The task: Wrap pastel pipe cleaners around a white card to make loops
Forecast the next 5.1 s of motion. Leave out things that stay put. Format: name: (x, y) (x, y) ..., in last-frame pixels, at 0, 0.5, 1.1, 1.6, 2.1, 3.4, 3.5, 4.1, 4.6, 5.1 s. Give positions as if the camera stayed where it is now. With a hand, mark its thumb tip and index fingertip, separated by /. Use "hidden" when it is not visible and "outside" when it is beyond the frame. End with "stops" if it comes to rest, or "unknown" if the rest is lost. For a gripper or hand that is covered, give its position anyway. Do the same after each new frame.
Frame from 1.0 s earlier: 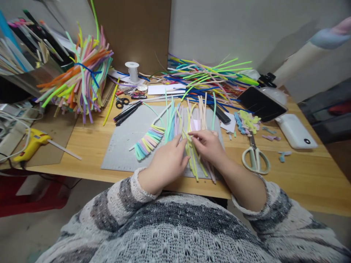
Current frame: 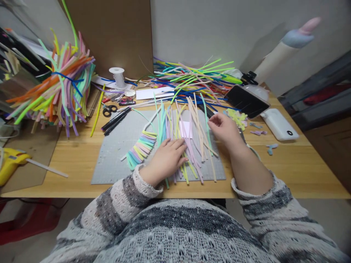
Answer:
pale pink pipe cleaner: hidden hidden hidden hidden hidden (190, 148) (191, 148) (197, 146) (224, 114) (230, 110)
mint green pipe cleaner: (207, 123) (213, 122) (163, 155) (164, 158) (164, 158) hidden hidden hidden hidden hidden
left hand: (189, 159)/(188, 147) (182, 167)/(184, 166) (148, 155)/(149, 141) (132, 156)/(132, 136) unknown
right hand: (208, 124)/(208, 123) (213, 125)/(211, 122) (163, 142)/(157, 142) (154, 149)/(149, 141) (157, 152)/(151, 143) (195, 143)/(188, 144) (195, 144)/(187, 146) (196, 143)/(191, 146) (221, 115)/(213, 113) (226, 120)/(220, 112)

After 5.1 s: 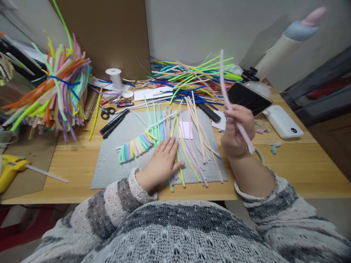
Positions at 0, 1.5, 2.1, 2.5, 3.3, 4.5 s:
pastel pipe cleaner loops on a white stem: (138, 145) (138, 145) (138, 145) (138, 145) (138, 145) (148, 138)
pale pink pipe cleaner: (230, 110) (213, 128) (209, 129) (211, 126) (228, 113) (203, 132)
small white card: (185, 130) (185, 130) (187, 128) (191, 123) (212, 110) (186, 133)
left hand: (184, 164)/(179, 143) (183, 161)/(182, 145) (180, 160)/(182, 146) (180, 160)/(181, 146) (176, 162)/(170, 141) (158, 124)/(154, 128)
right hand: (226, 121)/(220, 112) (209, 121)/(201, 119) (188, 141)/(188, 122) (189, 137)/(189, 115) (202, 125)/(222, 91) (182, 137)/(175, 135)

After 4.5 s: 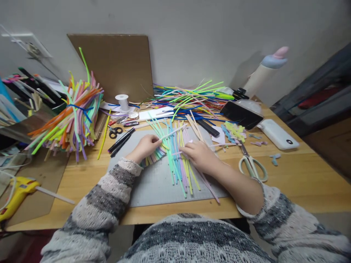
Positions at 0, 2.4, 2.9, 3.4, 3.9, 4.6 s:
pastel pipe cleaner loops on a white stem: (153, 154) (166, 181) (165, 187) (166, 182) (167, 180) (166, 179)
pale pink pipe cleaner: (206, 148) (215, 163) (211, 167) (207, 163) stops
left hand: (162, 141)/(159, 145) (165, 153)/(164, 150) (173, 165)/(170, 168) (172, 163)/(171, 165) (170, 161)/(168, 164) (170, 160)/(168, 160)
right hand: (186, 153)/(179, 151) (183, 163)/(185, 167) (181, 175)/(182, 174) (181, 171)/(176, 170) (183, 167)/(177, 166) (183, 170)/(182, 172)

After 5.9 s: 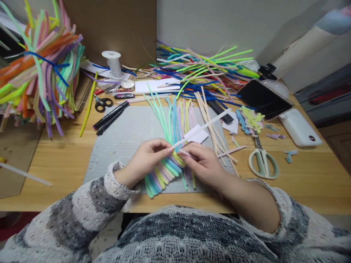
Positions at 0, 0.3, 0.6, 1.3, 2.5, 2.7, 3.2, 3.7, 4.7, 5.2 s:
pastel pipe cleaner loops on a white stem: (164, 172) (164, 167) (165, 173) (166, 175) (166, 178) (165, 179) (163, 182) stops
pale pink pipe cleaner: (217, 156) (224, 154) (220, 156) (217, 157) (215, 157) (215, 157) (217, 157) (209, 141) (203, 134) (207, 132)
left hand: (174, 150)/(173, 151) (170, 144)/(167, 145) (174, 151)/(171, 149) (176, 155)/(175, 152) (178, 157)/(176, 155) (178, 157)/(176, 156) (177, 164)/(174, 162) (180, 169)/(178, 171) (180, 163)/(176, 163) (177, 160)/(175, 156)
right hand: (182, 157)/(179, 161) (194, 147)/(184, 145) (184, 155)/(184, 160) (182, 156)/(184, 166) (179, 158)/(182, 163) (179, 159)/(181, 163) (179, 164)/(176, 166) (182, 170)/(183, 168) (182, 167)/(179, 167) (182, 163)/(177, 164)

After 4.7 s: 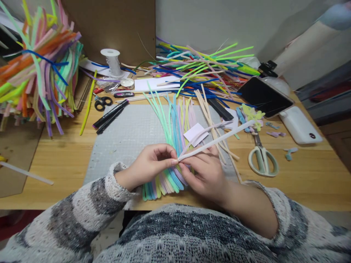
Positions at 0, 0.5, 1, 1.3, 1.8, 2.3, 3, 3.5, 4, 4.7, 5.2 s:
pale pink pipe cleaner: (203, 133) (207, 131) (210, 144) (210, 144) (209, 145) (212, 144) (219, 136) (213, 150) (215, 150) (206, 134) (168, 117)
left hand: (179, 162)/(176, 162) (177, 159)/(174, 155) (177, 157)/(174, 157) (177, 160)/(175, 155) (177, 158)/(174, 156) (177, 162)/(175, 160) (179, 165)/(176, 164) (179, 165)/(178, 164) (180, 169)/(177, 168) (174, 157)/(172, 159) (177, 162)/(177, 165)
right hand: (182, 165)/(179, 166) (182, 161)/(176, 162) (180, 159)/(178, 159) (180, 155)/(179, 157) (178, 157)/(177, 157) (182, 161)/(178, 160) (184, 164)/(180, 164) (180, 165)/(181, 169) (179, 167)/(183, 170) (187, 169)/(173, 162) (182, 171)/(174, 167)

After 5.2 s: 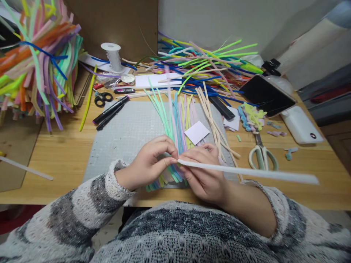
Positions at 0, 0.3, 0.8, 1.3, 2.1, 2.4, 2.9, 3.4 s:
pale pink pipe cleaner: (170, 113) (180, 120) (147, 122) (134, 121) (104, 170) (143, 204) (167, 208) (165, 207)
left hand: (179, 158)/(178, 162) (179, 158)/(175, 159) (179, 156)/(174, 153) (177, 152)/(175, 153) (180, 162)/(180, 165) (178, 154)/(178, 157) (182, 157)/(177, 155) (180, 155)/(175, 154)
right hand: (183, 168)/(175, 164) (182, 163)/(176, 162) (178, 158)/(176, 161) (178, 155)/(179, 159) (182, 157)/(181, 163) (180, 158)/(181, 164) stops

